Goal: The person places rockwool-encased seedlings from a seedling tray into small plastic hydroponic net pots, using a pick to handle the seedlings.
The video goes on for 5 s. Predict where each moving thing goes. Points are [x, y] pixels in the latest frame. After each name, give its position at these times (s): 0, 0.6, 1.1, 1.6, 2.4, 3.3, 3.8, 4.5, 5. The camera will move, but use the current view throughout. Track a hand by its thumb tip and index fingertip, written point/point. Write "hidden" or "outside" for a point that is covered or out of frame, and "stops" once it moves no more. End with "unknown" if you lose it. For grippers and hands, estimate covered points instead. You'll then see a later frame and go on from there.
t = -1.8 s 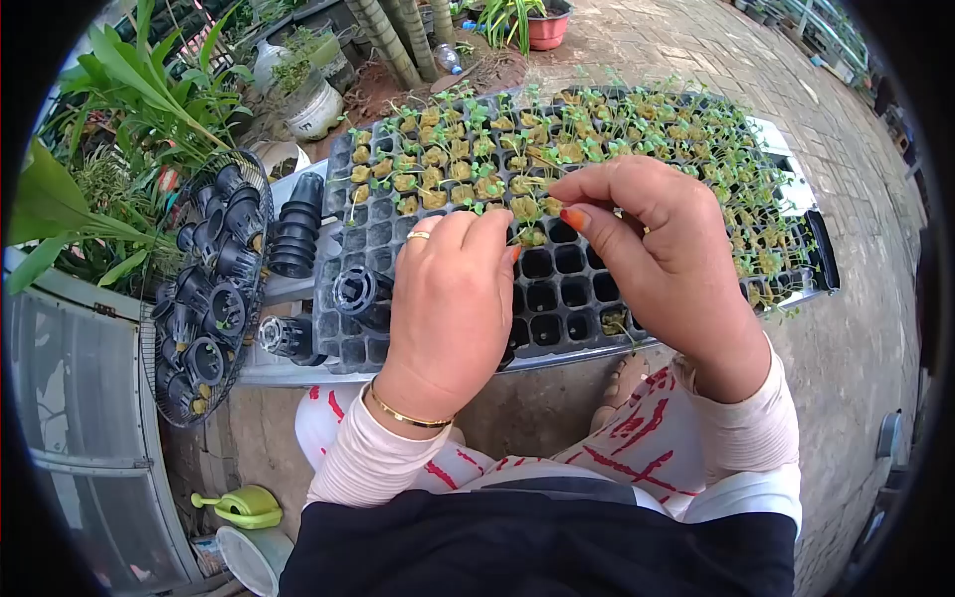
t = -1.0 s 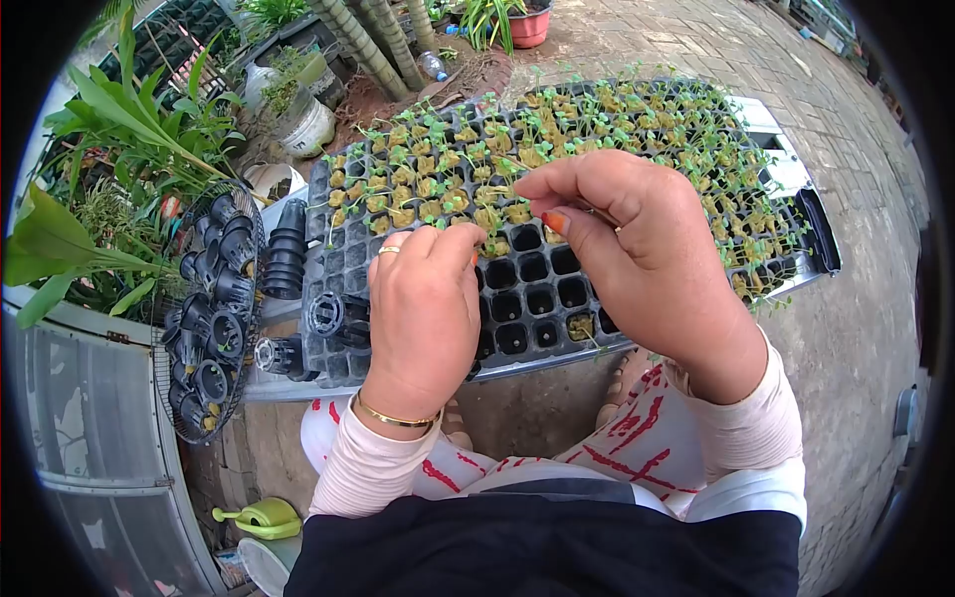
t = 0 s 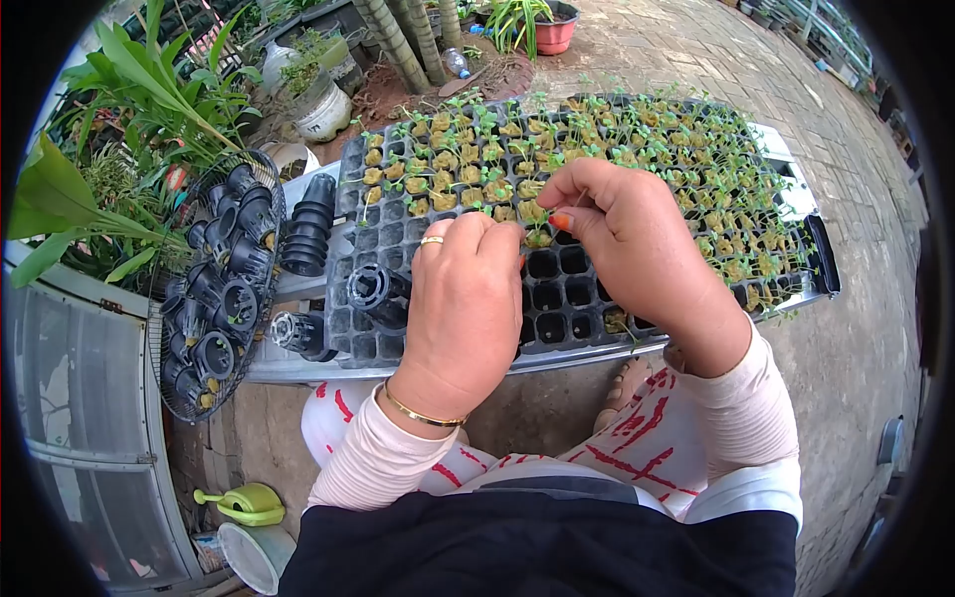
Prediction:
seedling in rockwool plug: [537, 237] [533, 234] [546, 234] [542, 234] [521, 251] [510, 245] [499, 248] [562, 248] [579, 252]
left hand: [503, 264]/[515, 239] [510, 261]/[517, 231] [526, 238]/[521, 228] [525, 236]/[526, 222] [473, 252]/[508, 235] [489, 267]/[476, 202] [487, 269]/[478, 219] [480, 259]/[493, 238] [517, 293]/[516, 230]
right hand: [565, 211]/[555, 203] [566, 235]/[552, 221] [577, 238]/[561, 225] [630, 225]/[618, 207] [573, 281]/[518, 198] [513, 203]/[519, 257] [506, 292]/[515, 240] [567, 276]/[559, 220] [589, 286]/[576, 227]

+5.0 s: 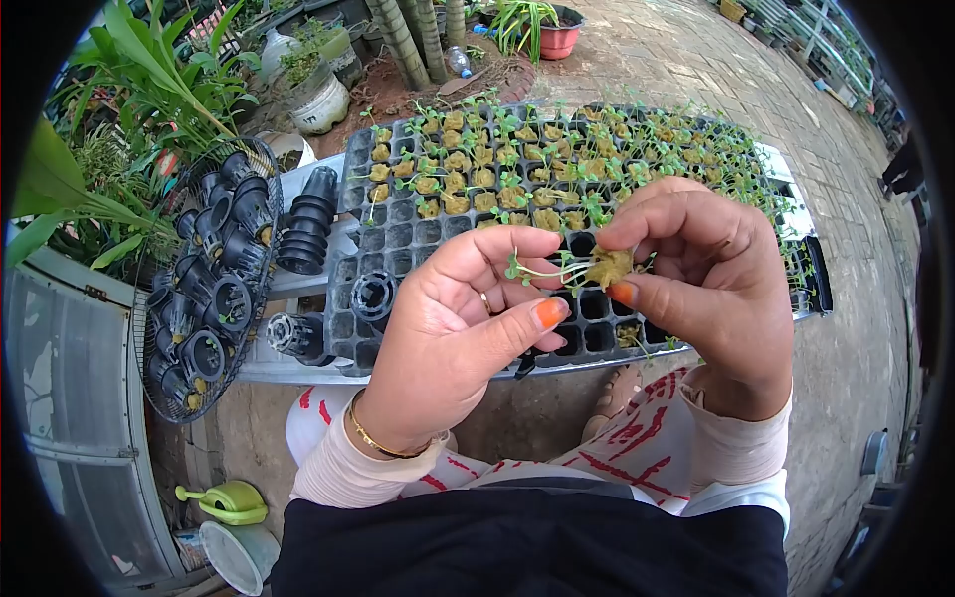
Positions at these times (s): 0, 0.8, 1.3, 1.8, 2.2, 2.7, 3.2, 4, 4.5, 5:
seedling in rockwool plug: [609, 267] [610, 262] [604, 264] [596, 270] [594, 273] [594, 277] [592, 279] [610, 278] stops
thin pick: hidden [634, 248] [630, 250] [623, 253] [621, 258] [620, 262] [616, 261] hidden hidden hidden
left hand: [551, 307]/[549, 240] [528, 286]/[528, 260] [530, 291]/[537, 266] [527, 295]/[537, 264] [524, 301]/[533, 270] [512, 291]/[533, 270] [523, 305]/[532, 274] [504, 293]/[522, 269] [535, 411]/[538, 392] [559, 373]/[539, 264]
right hand: [623, 303]/[614, 243] [620, 294]/[612, 239] [608, 292]/[603, 244] [605, 304]/[595, 251] [609, 304]/[592, 255] [612, 302]/[597, 258] [593, 309]/[588, 255] [609, 305]/[599, 271] [621, 321]/[609, 274] [629, 319]/[608, 263]

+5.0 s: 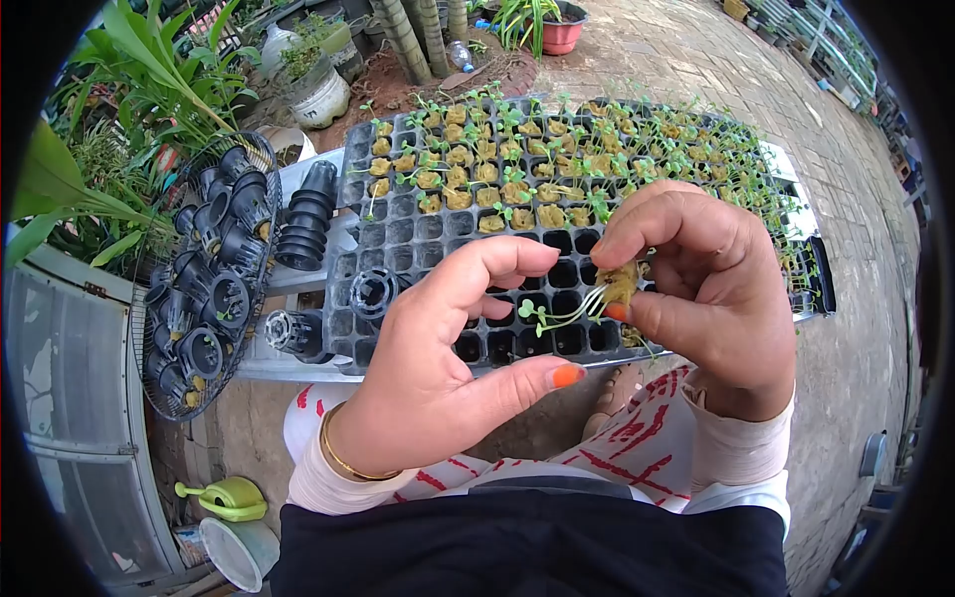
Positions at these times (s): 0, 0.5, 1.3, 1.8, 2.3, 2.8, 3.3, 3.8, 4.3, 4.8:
seedling in rockwool plug: [619, 284] [617, 292] [604, 249] [616, 245] [653, 276] [636, 271] [639, 279] [607, 288] [604, 300] [588, 314]
black plastic net pot: [378, 297] [378, 297] [379, 294] [474, 310] [527, 316] [531, 318] [530, 311] [544, 317] stops
left hand: [563, 374]/[544, 261] [557, 345]/[555, 282] [390, 335]/[358, 231] [470, 349]/[465, 269] [529, 353]/[524, 279] [522, 359]/[529, 283] [517, 350]/[524, 272] [530, 354]/[538, 278] [538, 359]/[545, 282] [539, 358]/[548, 284]
right hand: [636, 320]/[615, 262] [641, 304]/[611, 277] [611, 282]/[590, 222] [616, 281]/[616, 220] [642, 326]/[664, 223] [628, 320]/[643, 233] [633, 324]/[639, 251] [614, 327]/[611, 270] [602, 343]/[612, 286] [592, 353]/[597, 293]

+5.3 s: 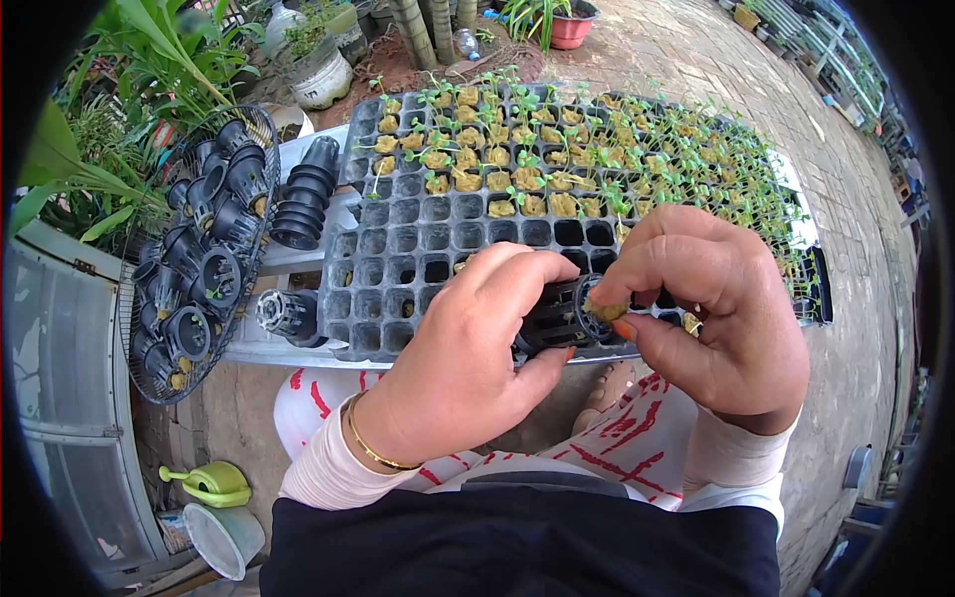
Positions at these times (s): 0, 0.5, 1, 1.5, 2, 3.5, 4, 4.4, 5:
seedling in rockwool plug: [606, 307] [613, 314] [608, 285] [607, 269] [601, 281] [620, 252] [630, 268] [637, 278] [640, 253]
black plastic net pot: [566, 313] [570, 314] [570, 287] [568, 273] [557, 269] [557, 266] [557, 289] [562, 292] [638, 269]
thin pick: hidden hidden hidden [642, 260] [637, 282] [658, 230] hidden hidden hidden
left hand: [555, 353]/[566, 278] [558, 350]/[576, 277] [547, 319]/[558, 244] [535, 296]/[545, 234] [527, 287]/[537, 235] [549, 300]/[554, 217] [583, 347]/[573, 242] [584, 351]/[561, 245] [604, 363]/[534, 180]
right hand: [645, 331]/[622, 301] [648, 332]/[629, 311] [638, 337]/[647, 209] [613, 314]/[622, 204] [609, 316]/[621, 272] [625, 340]/[629, 229] [643, 307]/[649, 227] [645, 337]/[645, 268] [674, 328]/[617, 188]

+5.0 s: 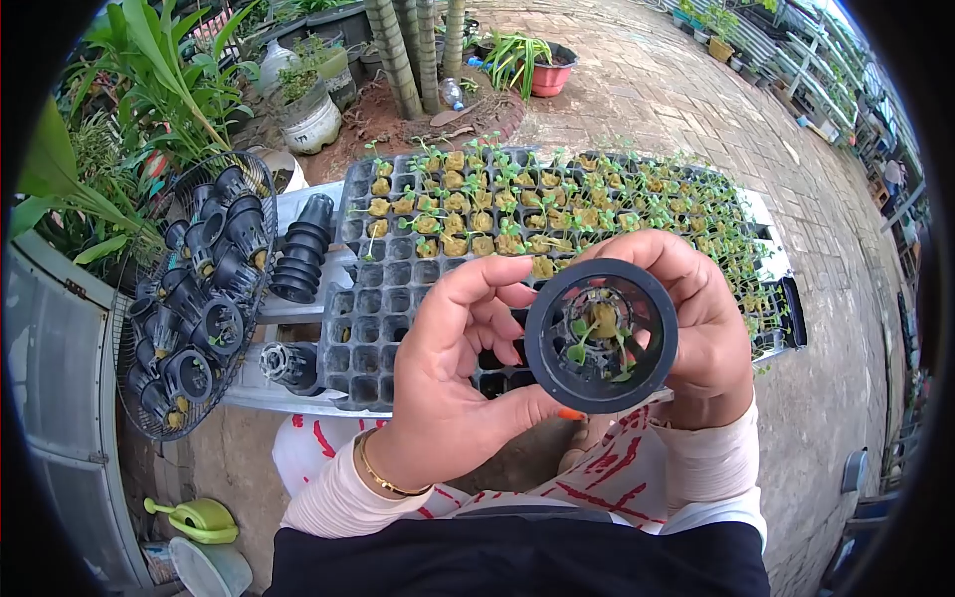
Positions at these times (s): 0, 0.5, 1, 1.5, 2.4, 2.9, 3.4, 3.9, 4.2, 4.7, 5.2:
seedling in rockwool plug: [603, 321] [592, 281] [562, 286] [555, 292] [532, 285] [550, 304] [570, 305] [534, 311] [575, 305] [561, 310] [559, 313]
black plastic net pot: [601, 334] [588, 248] [571, 251] [564, 257] [491, 281] [512, 288] [524, 303] [547, 332] [588, 291] [593, 276] [587, 274]
left hand: [578, 409]/[516, 258] [546, 344]/[524, 305] [550, 334]/[536, 308] [534, 329]/[518, 307] [501, 324]/[446, 220] [499, 326]/[475, 211] [536, 356]/[491, 218] [543, 353]/[528, 255] [554, 353]/[489, 215] [533, 330]/[542, 290] [525, 321]/[546, 284]
right hand: [631, 380]/[585, 266] [626, 260]/[570, 232] [596, 267]/[544, 241] [581, 283]/[536, 249] [554, 341]/[585, 235] [589, 318]/[588, 285] [598, 322]/[600, 263] [553, 417]/[565, 264] [616, 370]/[601, 214] [662, 294]/[606, 205] [642, 299]/[603, 207]

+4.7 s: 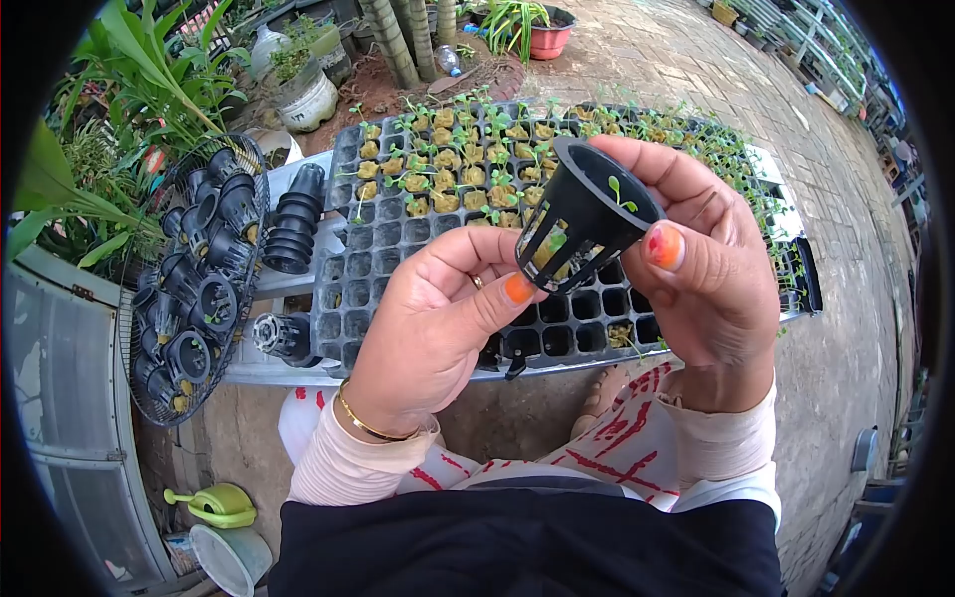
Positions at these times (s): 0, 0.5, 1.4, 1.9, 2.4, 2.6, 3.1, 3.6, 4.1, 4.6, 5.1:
seedling in rockwool plug: [549, 257] [547, 260] [500, 269] [173, 290] hidden hidden hidden hidden hidden hidden hidden
black plastic net pot: [583, 218] [577, 216] [517, 214] [146, 252] [187, 231] [188, 240] hidden hidden hidden hidden hidden
thin pick: hidden hidden hidden hidden hidden hidden hidden [723, 171] [689, 265] hidden hidden
left hand: [520, 281]/[531, 240] [511, 271]/[535, 232] [455, 260]/[481, 215] [116, 293]/[158, 237] [72, 345]/[115, 284] [72, 342]/[115, 277] [244, 359]/[207, 279] [443, 341]/[435, 272] [553, 366]/[575, 316] [564, 370]/[582, 327] [568, 368]/[586, 324]
right hand: [658, 226]/[594, 142] [636, 235]/[591, 144] [558, 180]/[523, 154] [123, 217]/[151, 215] [157, 225]/[185, 206] [148, 243]/[183, 204] [112, 126]/[175, 99] [828, 128]/[723, 118] [766, 257]/[735, 263] [624, 338]/[635, 320] [620, 313]/[624, 306]

